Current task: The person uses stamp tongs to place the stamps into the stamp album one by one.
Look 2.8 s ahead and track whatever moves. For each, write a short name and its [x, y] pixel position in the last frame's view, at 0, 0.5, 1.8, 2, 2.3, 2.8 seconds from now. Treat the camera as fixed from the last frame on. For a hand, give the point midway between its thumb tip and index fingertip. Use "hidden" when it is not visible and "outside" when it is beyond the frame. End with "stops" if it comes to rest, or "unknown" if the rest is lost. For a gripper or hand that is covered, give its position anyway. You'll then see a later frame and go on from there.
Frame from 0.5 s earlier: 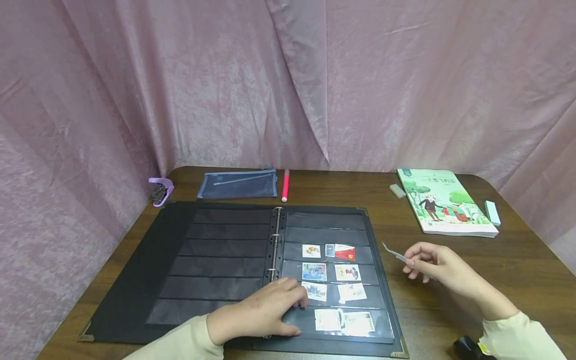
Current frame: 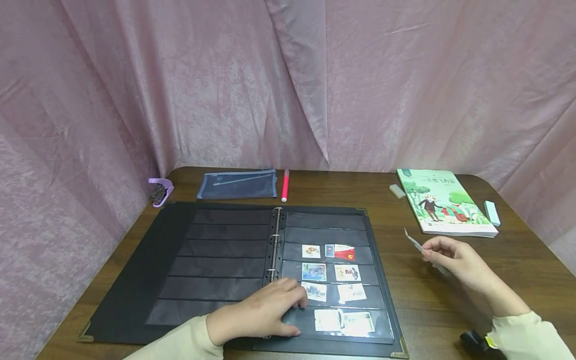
metal stamp tongs: [426, 252] [449, 254] [459, 260] stops
right hand: [420, 251] [441, 247] [449, 253] [450, 254] [450, 253] [453, 250]

